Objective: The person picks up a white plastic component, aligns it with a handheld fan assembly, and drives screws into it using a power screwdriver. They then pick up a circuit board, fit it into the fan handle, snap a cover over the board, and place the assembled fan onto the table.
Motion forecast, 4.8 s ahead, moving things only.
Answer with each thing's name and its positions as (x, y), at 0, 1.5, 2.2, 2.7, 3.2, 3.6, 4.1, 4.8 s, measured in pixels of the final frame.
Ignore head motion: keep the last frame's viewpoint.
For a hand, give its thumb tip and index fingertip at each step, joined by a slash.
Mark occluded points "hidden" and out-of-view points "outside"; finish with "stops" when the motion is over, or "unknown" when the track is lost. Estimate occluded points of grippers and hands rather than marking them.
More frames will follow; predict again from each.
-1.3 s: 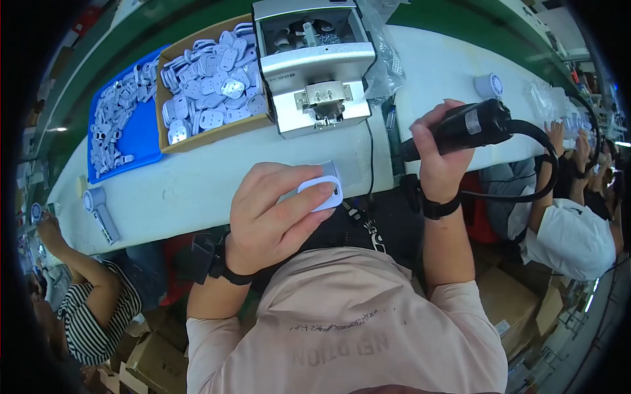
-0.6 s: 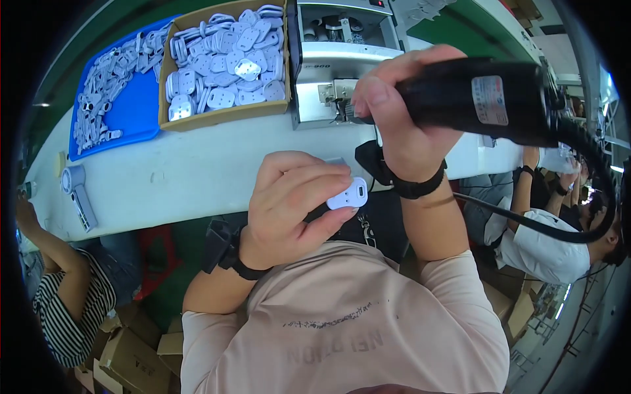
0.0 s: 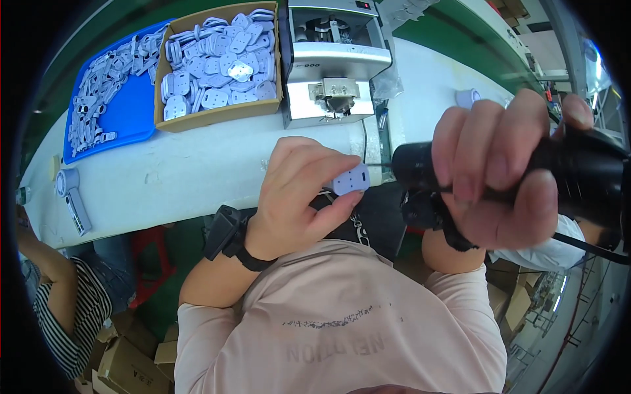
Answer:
black power screwdriver: (513, 172) (497, 101) (549, 219) (520, 218) (524, 163) (407, 48) (516, 192) (503, 198)
lavender handheld fan: (341, 181) (339, 182) (344, 178) (347, 167) (346, 175) (343, 176) (345, 175) (341, 167)
right hand: (525, 176)/(572, 88) (441, 86)/(479, 30) (560, 210)/(601, 127) (475, 210)/(535, 96) (518, 189)/(562, 98) (352, 63)/(371, 25) (523, 191)/(566, 85) (449, 192)/(514, 83)

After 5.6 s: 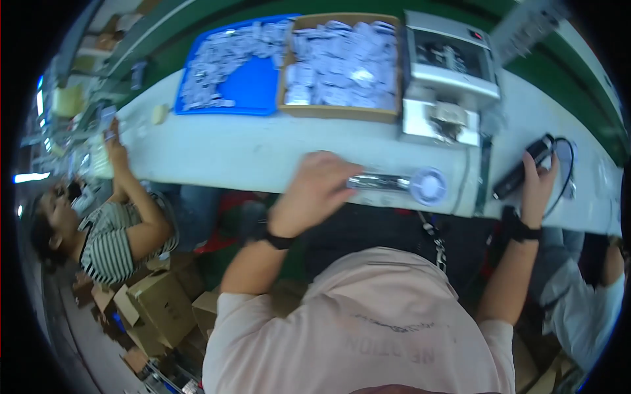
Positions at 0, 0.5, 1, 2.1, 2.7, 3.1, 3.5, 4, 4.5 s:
lavender handheld fan: (396, 183) (414, 185) stops
small oblong lavender cover: hidden hidden (259, 84) (475, 167) stops
small clear-handled screwdriver: hidden hidden hidden hidden (489, 149) (529, 164) (458, 184) (448, 178) (455, 181)
left hand: (354, 193)/(363, 170) (222, 86)/(218, 76) (270, 97)/(266, 83) (399, 206)/(416, 183) unknown
right hand: (531, 156)/(541, 152) (536, 178)/(544, 169) (515, 193)/(521, 173) (481, 184)/(482, 170) (497, 159)/(489, 148) (520, 172)/(519, 154) (447, 197)/(449, 175) (446, 189)/(440, 173) (451, 191)/(446, 176)

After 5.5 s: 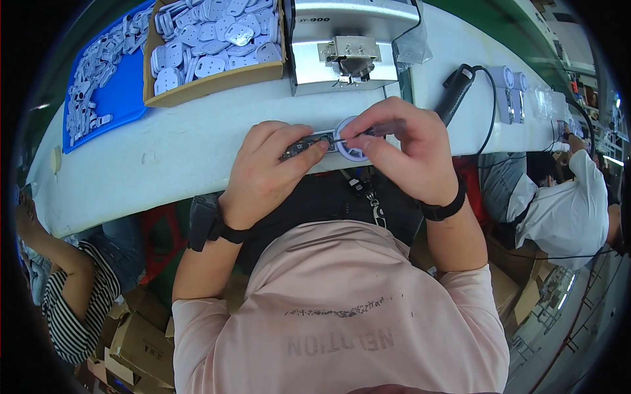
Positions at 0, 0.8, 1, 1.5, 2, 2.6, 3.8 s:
lavender handheld fan: (331, 141) (346, 139) (340, 142) (308, 159) (307, 142) (317, 139) (313, 154)
small oblong lavender cover: (393, 110) (393, 110) (402, 111) (310, 150) (313, 145) (315, 146) (310, 159)
small clear-handled screwdriver: (367, 133) (421, 77) (409, 92) stops
left hand: (314, 158)/(322, 149) (308, 157)/(316, 130) (300, 155)/(302, 122) (303, 166)/(301, 141) (298, 156)/(300, 141) (298, 160)/(302, 141) (304, 166)/(304, 135)
right hand: (372, 141)/(363, 125) (424, 98)/(424, 83) (405, 118)/(404, 103) (325, 161)/(322, 143) (335, 154)/(331, 136) (338, 155)/(335, 140) (334, 163)/(321, 130)

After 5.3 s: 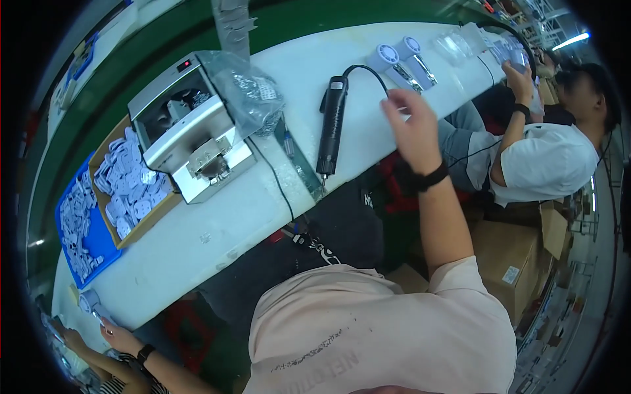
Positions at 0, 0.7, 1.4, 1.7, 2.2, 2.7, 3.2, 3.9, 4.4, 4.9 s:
black power screwdriver: (331, 126) (331, 126) (331, 126) (331, 126) (331, 126) (338, 126) (329, 125) (207, 107) (161, 292) (124, 289)
lavender handheld fan: (394, 68) (402, 129) (250, 224) (258, 224) (252, 217) (252, 221) (233, 239) (234, 241) (234, 240) (240, 247)
white rounded end plate with holes: hidden hidden (154, 191) (250, 233) (251, 219) (255, 228) (239, 244) (247, 238) (244, 232) (251, 240)
left hand: (103, 318)/(102, 320) (136, 211)/(125, 196) (155, 197)/(154, 174) (238, 249)/(243, 223) (247, 233)/(240, 213) (261, 243)/(246, 225) (253, 258)/(229, 244) (262, 247)/(237, 238) (258, 239)/(234, 218) (265, 243)/(242, 226)
right hand: (387, 104)/(392, 93) (422, 134)/(430, 110) (267, 239)/(245, 214) (267, 239)/(244, 215) (263, 232)/(243, 208) (342, 121)/(354, 123) (318, 92)/(312, 60) (188, 148)/(177, 101) unknown

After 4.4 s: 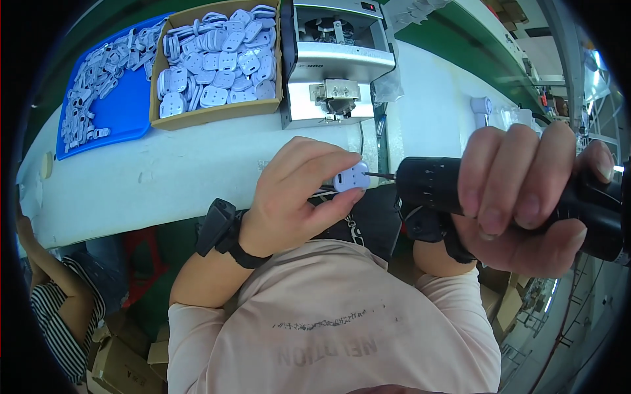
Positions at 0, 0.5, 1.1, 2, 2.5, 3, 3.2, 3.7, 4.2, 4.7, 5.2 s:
black power screwdriver: (513, 195) (502, 177) (489, 89) (517, 209) (514, 206) (501, 205) (506, 168) (421, 73) (503, 184) (510, 174) (448, 125)
lavender handheld fan: (341, 180) (347, 190) (341, 185) (350, 185) (350, 180) (353, 176) (346, 177) (320, 172) (325, 178) (331, 172) (346, 176)
white rounded end plate with holes: (351, 177) (356, 188) (351, 184) (359, 182) (358, 177) (360, 176) (352, 177) (324, 171) (331, 176) (337, 171) (384, 178)
left hand: (353, 191)/(359, 160) (359, 197)/(367, 171) (354, 201)/(350, 170) (362, 201)/(367, 170) (360, 198)/(366, 174) (366, 198)/(371, 176) (353, 202)/(354, 177) (336, 190)/(334, 163) (340, 188)/(344, 157) (344, 183)/(347, 152) (341, 190)/(355, 157)
right hand: (562, 258)/(611, 171) (518, 236)/(575, 134) (432, 67)/(463, 21) (548, 250)/(588, 172) (528, 251)/(581, 165) (515, 242)/(569, 163) (505, 172)/(536, 104) (367, 85)/(395, 45) (531, 209)/(573, 146) (509, 178)/(543, 113) (457, 103)/(448, 102)

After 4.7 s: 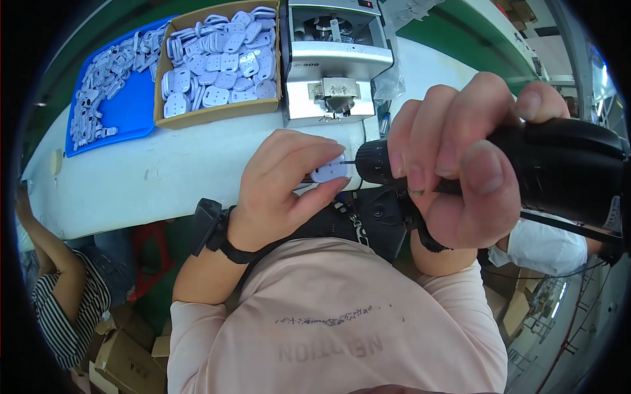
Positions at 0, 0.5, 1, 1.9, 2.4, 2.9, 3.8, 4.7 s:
black power screwdriver: (498, 167) (450, 122) (414, 128) stops
lavender handheld fan: (324, 169) (343, 174) (307, 170) (307, 170) (307, 170) (305, 169) (314, 170) (314, 172)
white rounded end plate with holes: (329, 168) (381, 176) (358, 170) (358, 170) (358, 170) hidden hidden hidden
small oblong lavender cover: hidden hidden hidden (120, 100) (293, 195) (316, 169) stops
left hand: (339, 181)/(338, 150) (339, 188)/(351, 155) (229, 134)/(224, 115) (121, 106)/(119, 93) (263, 201)/(251, 187) (289, 189)/(293, 158) (305, 181)/(310, 164) (300, 185)/(306, 171)
right hand: (496, 170)/(529, 93) (459, 99)/(450, 99) (419, 114)/(433, 105) (417, 131)/(426, 113) (335, 206)/(333, 178) (329, 179)/(331, 166) (328, 181)/(328, 166) (334, 182)/(340, 165)

